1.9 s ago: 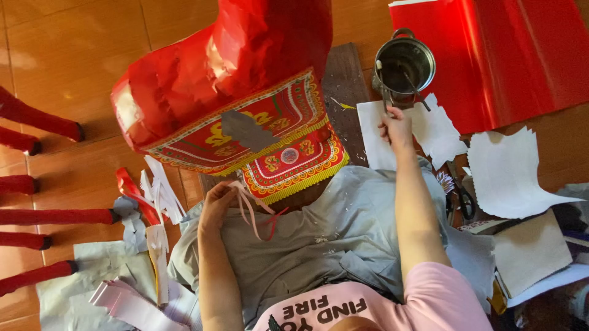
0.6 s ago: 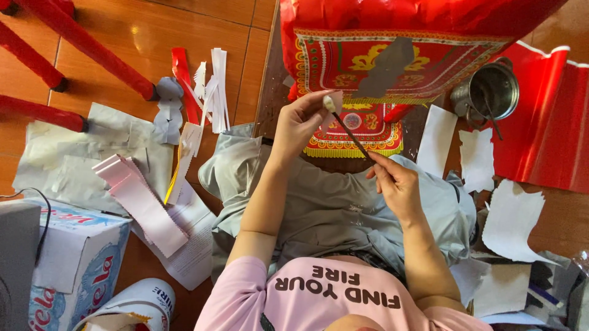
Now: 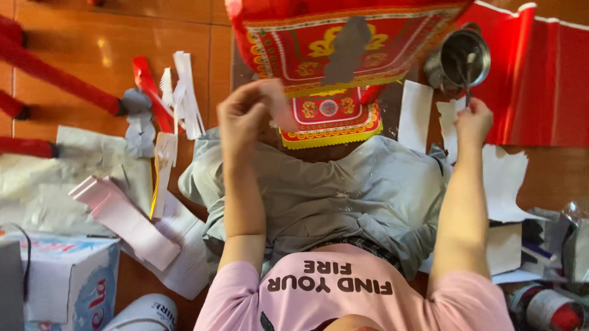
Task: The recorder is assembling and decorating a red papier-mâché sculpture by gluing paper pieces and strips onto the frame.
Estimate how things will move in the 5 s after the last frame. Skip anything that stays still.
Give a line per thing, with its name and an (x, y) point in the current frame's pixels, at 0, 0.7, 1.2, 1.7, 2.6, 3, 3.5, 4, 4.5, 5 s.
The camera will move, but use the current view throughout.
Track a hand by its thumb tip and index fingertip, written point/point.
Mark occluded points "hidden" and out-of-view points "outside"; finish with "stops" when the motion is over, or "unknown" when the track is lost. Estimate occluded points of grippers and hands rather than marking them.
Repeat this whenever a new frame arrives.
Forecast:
red papier-mâché horse: (350, 32) (335, 30) (316, 20) (378, 35) (410, 21) (419, 39) (424, 34) (408, 35) (357, 53) (332, 48)
red paper strip with pale pink back: (278, 103) (183, 88) (201, 82) (323, 61) (374, 27) (387, 34) hidden hidden hidden hidden
left hand: (266, 103)/(268, 82) (181, 93)/(166, 80) (201, 89)/(190, 74) (303, 72)/(301, 52) (386, 69)/(387, 33) (343, 63)/(348, 34) (408, 98)/(412, 41) (280, 112)/(281, 81) (238, 83)/(246, 80) (237, 79)/(240, 72)
right hand: (467, 107)/(466, 98) (265, 97)/(272, 85) (273, 103)/(281, 93) (316, 146)/(317, 135) (340, 132)/(336, 115) (341, 142)/(347, 116) (339, 143)/(345, 113) (307, 129)/(308, 114) (372, 102)/(391, 84) (369, 89)/(376, 78)

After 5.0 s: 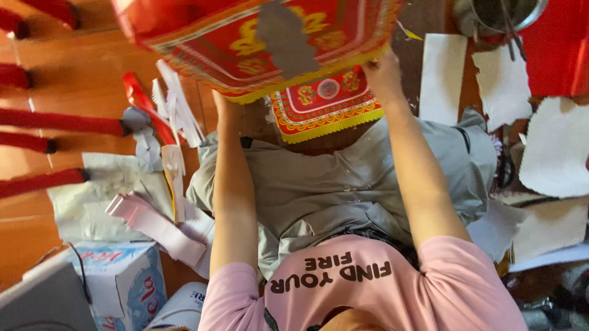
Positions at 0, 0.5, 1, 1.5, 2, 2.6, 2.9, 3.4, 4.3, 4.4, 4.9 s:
red papier-mâché horse: (267, 32) outside (271, 7) stops
dark glue stick with pale tip: (509, 32) (509, 32) (509, 32) (509, 32) (509, 32) (509, 32) (509, 32) outside (461, 26) (466, 10) (341, 98)
pink and green ornamental paper cutout with white back: (502, 85) (502, 85) (502, 85) (497, 51) (488, 60) (440, 91) (364, 104) (317, 85) (299, 77) (300, 77) (294, 73)
left hand: (229, 73)/(232, 66) (237, 103)/(223, 90) (229, 120)/(222, 117) (228, 117)/(221, 114) (225, 116)/(220, 115) (272, 119)/(272, 115) (329, 114)/(330, 107) (291, 100)/(291, 93) (289, 94)/(283, 78) (292, 94)/(289, 83) (301, 89)/(302, 84)
right hand: (360, 59)/(366, 45) (435, 82)/(440, 76) (456, 76)/(470, 65) (464, 71)/(467, 69) (463, 78)/(468, 70) (414, 82)/(414, 81) (348, 100)/(342, 95) (480, 32)/(490, 2) (465, 36)/(462, 27) (469, 39)/(461, 39) (377, 117)/(372, 106)

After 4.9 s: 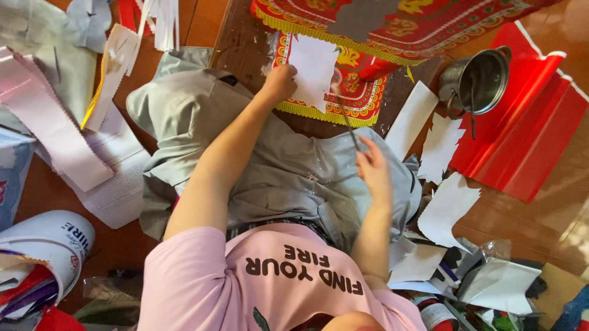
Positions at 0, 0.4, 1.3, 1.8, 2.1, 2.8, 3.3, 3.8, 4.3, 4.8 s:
dark glue stick with pale tip: (349, 124) (308, 55) (320, 130) (317, 99) (329, 85) (325, 57) (358, 77) (369, 99) (353, 71) (422, 139)
left hand: (291, 80)/(293, 75) (293, 85)/(291, 80) (289, 88)/(294, 82) (301, 133)/(307, 120) (303, 133)/(308, 120) (302, 129)/(307, 118) (300, 131)/(306, 117) (302, 127)/(307, 116) stops
right hand: (361, 153)/(361, 140) (323, 86)/(323, 70) (335, 153)/(332, 139) (327, 127)/(325, 113) (339, 109)/(339, 99) (326, 80)/(325, 66) (347, 92)/(348, 79) (360, 116)/(354, 106) (340, 96)/(339, 81) (390, 145)/(391, 136)

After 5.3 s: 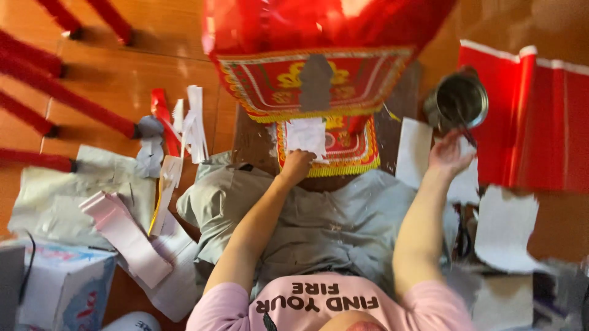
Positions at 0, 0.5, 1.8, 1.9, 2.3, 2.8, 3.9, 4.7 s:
pink and green ornamental paper cutout with white back: (306, 136) (321, 144) outside outside outside (276, 11) (278, 6) (264, 13)
left hand: (309, 164)/(316, 157) (318, 157)/(322, 151) outside (241, 1)/outside (268, 23)/outside (279, 60)/outside (267, 68)/outside (270, 82)/(281, 53)
right hand: (479, 148)/(461, 130) (327, 160)/(336, 132) outside outside outside outside (308, 55)/(302, 11) (308, 147)/(303, 132)

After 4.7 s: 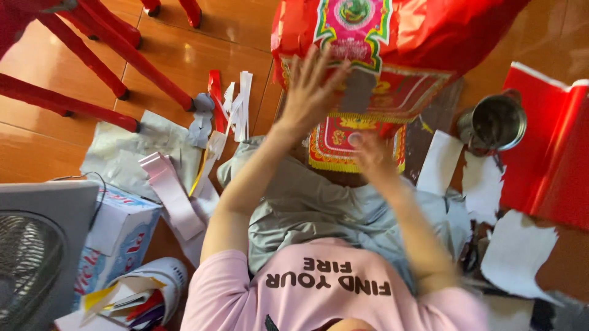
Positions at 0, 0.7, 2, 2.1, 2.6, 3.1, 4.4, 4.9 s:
thin white paper strips: hidden hidden (228, 104) (222, 105) (313, 146) (367, 144) hidden (455, 38)
left hand: (327, 86)/(346, 59) (251, 117)/(243, 109) (234, 92)/(233, 88) (228, 91)/(223, 82) (310, 146)/(311, 140) (361, 144)/(364, 135) unknown
right hand: (354, 154)/(352, 139) (269, 222)/(281, 225) (276, 207)/(289, 219) (274, 207)/(287, 220) (323, 162)/(324, 150) (366, 145)/(372, 143) unknown

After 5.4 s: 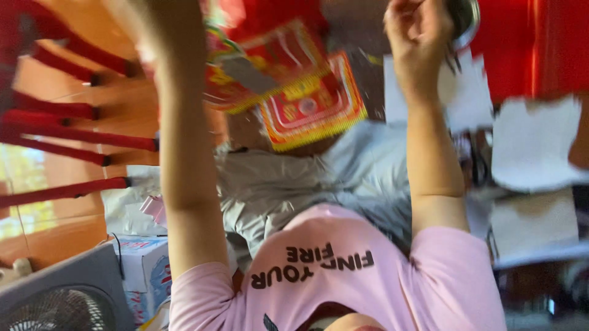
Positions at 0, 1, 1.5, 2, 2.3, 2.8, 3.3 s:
small lotus paper cutout with white back: hidden (425, 104) (435, 105) outside outside outside (388, 12)
left hand: outside (305, 134)/(303, 119) (288, 134)/(284, 119) (225, 144)/(223, 143) (228, 144)/(225, 142) (231, 145)/(229, 144) (246, 130)/(244, 127)
right hand: (397, 3)/(402, 8) (426, 105)/(436, 109) (447, 100)/(452, 97) outside outside (399, 5)/outside (395, 22)/(388, 15)

